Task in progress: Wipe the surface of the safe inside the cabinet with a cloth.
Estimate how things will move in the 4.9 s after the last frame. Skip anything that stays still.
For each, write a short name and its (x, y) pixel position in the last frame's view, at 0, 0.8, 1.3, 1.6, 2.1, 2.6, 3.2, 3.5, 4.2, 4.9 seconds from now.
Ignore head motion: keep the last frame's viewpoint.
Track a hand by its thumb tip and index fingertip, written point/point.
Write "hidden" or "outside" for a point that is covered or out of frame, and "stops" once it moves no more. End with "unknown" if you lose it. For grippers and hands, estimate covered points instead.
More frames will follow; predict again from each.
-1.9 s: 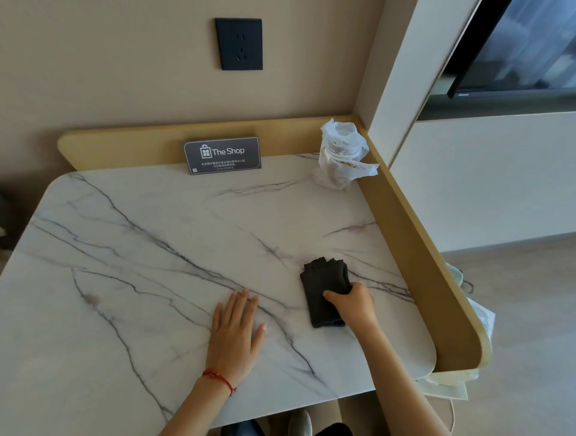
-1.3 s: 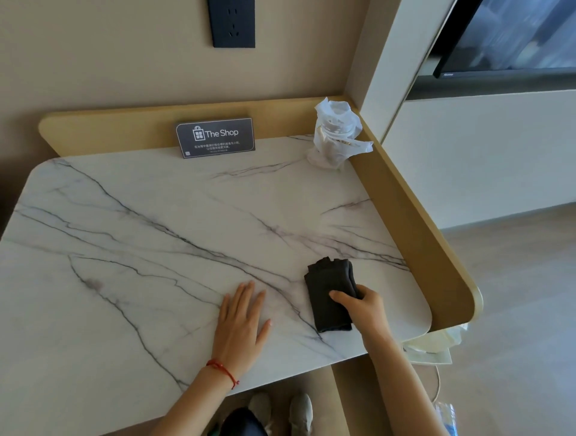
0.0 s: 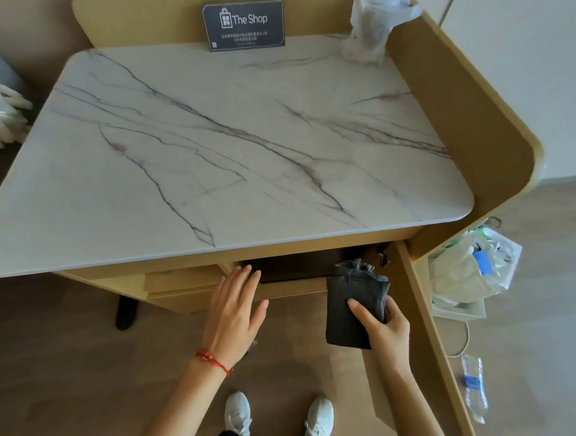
dark folded cloth: (355, 305) (315, 286) (302, 269) (299, 259) (286, 257) (304, 256) (312, 254) (306, 253) (307, 255) (323, 258)
left hand: (265, 292)/(258, 273) (268, 283)/(265, 268) (262, 274)/(260, 263) (254, 269)/(252, 261) (252, 271)/(246, 265) (251, 270)/(244, 264) (251, 270)/(244, 263) (251, 270)/(244, 263) (251, 270)/(245, 263) (267, 276)/(263, 266)
right hand: (350, 299)/(363, 288) (313, 284)/(318, 281) (301, 267)/(304, 268) (296, 258)/(301, 261) (280, 260)/(288, 256) (298, 259)/(308, 255) (307, 256)/(315, 254) (302, 255)/(309, 255) (305, 257)/(311, 257) (320, 259)/(326, 260)

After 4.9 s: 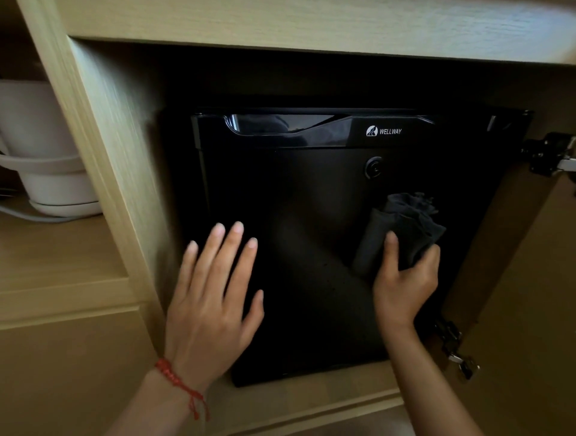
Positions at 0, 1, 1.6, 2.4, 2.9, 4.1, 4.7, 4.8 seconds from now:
dark folded cloth: (399, 234) (332, 266) (401, 280) (401, 308) (366, 313) (409, 336) (416, 281) (417, 277)
left hand: (254, 277)/(244, 232) (262, 302)/(249, 261) (264, 317)/(257, 275) (276, 332)/(270, 291) (276, 332)/(270, 291) (284, 354)/(286, 309) stops
right hand: (394, 233)/(403, 246) (327, 272)/(344, 265) (394, 276)/(407, 280) (395, 303)/(415, 301) (363, 308)/(378, 305) (403, 334)/(421, 330) (422, 276)/(436, 274) (424, 272)/(437, 268)

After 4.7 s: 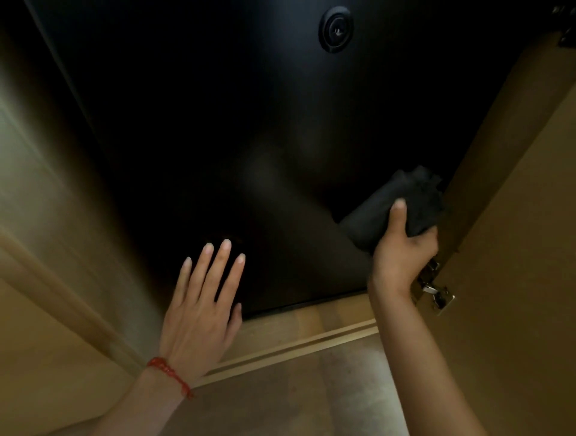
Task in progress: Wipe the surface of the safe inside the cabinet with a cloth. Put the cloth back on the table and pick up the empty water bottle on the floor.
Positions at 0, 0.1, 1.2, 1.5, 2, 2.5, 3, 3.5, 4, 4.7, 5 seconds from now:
dark folded cloth: (394, 209) (396, 204) (356, 357) (374, 416) outside hidden hidden hidden hidden hidden hidden
left hand: (238, 298)/(236, 251) (236, 299)/(235, 251) (282, 373)/(268, 333) (299, 419)/(283, 375) outside/(302, 399) unknown
right hand: (401, 203)/(418, 200) (404, 196)/(420, 193) (355, 338)/(366, 335) (373, 392)/(381, 396) (470, 424)/outside unknown

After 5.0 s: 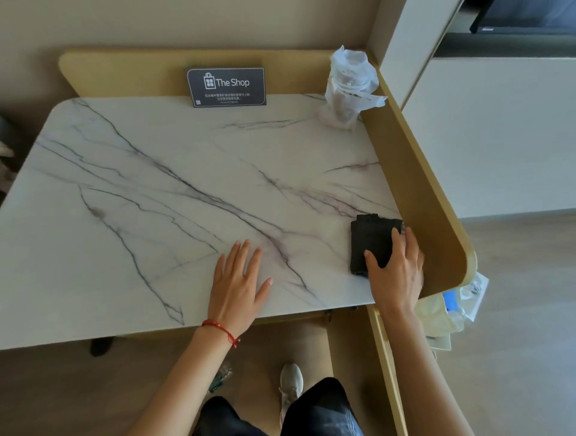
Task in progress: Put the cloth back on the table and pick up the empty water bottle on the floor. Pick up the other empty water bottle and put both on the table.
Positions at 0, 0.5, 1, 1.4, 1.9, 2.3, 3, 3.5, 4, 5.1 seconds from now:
green-label plastic bottle: (218, 379) (218, 379) (218, 379) (218, 379) (218, 379) (218, 379) (209, 385) (210, 399) (156, 427) outside
left hand: (270, 268)/(255, 259) (161, 328)/(159, 306) (42, 415)/(43, 380) outside outside outside outside outside outside outside
right hand: (369, 249)/(398, 227) (268, 325)/(289, 296) (133, 400)/(158, 358) (100, 428)/(118, 386) (117, 433)/(126, 401) (138, 415)/(140, 395) (202, 401)/(196, 385) (186, 407)/(191, 390) (127, 425)/(126, 420) outside

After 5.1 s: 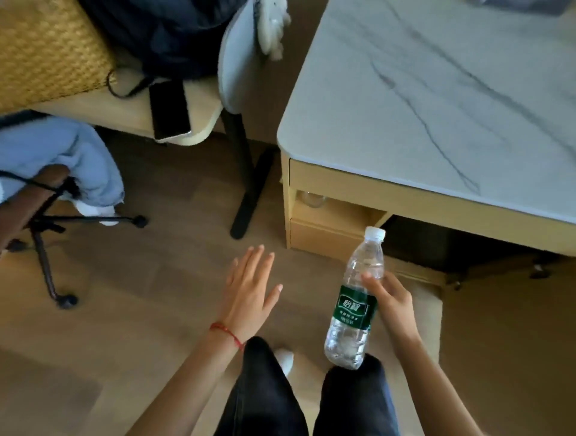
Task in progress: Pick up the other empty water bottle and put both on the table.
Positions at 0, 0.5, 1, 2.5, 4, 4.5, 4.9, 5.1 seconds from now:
green-label plastic bottle: (356, 301) outside outside outside outside outside outside outside
blue-label plastic bottle: hidden hidden (547, 435) (547, 435) (544, 433) outside outside outside
left hand: (280, 282)/(270, 256) (392, 337)/(401, 306) outside outside outside outside/(534, 434) outside outside
right hand: (364, 274)/(362, 269) outside/(488, 433) outside outside outside outside outside outside

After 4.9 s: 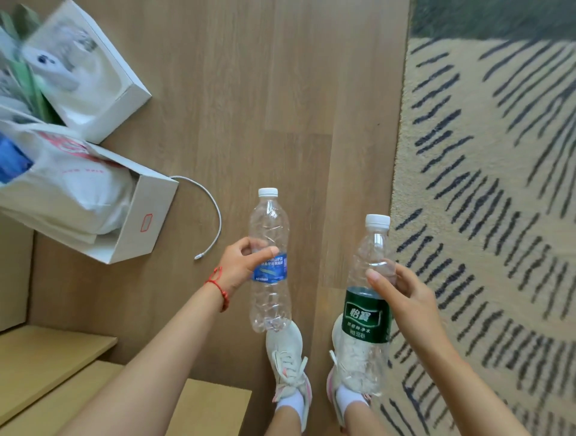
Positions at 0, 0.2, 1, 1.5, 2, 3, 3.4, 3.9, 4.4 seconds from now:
green-label plastic bottle: (367, 308) (399, 324) hidden hidden hidden hidden hidden hidden hidden
blue-label plastic bottle: (269, 262) (266, 285) hidden hidden hidden hidden hidden hidden hidden
left hand: (279, 250)/(272, 248) (278, 269)/(273, 257) unknown
right hand: (366, 273)/(372, 258) (396, 268)/(408, 246) unknown

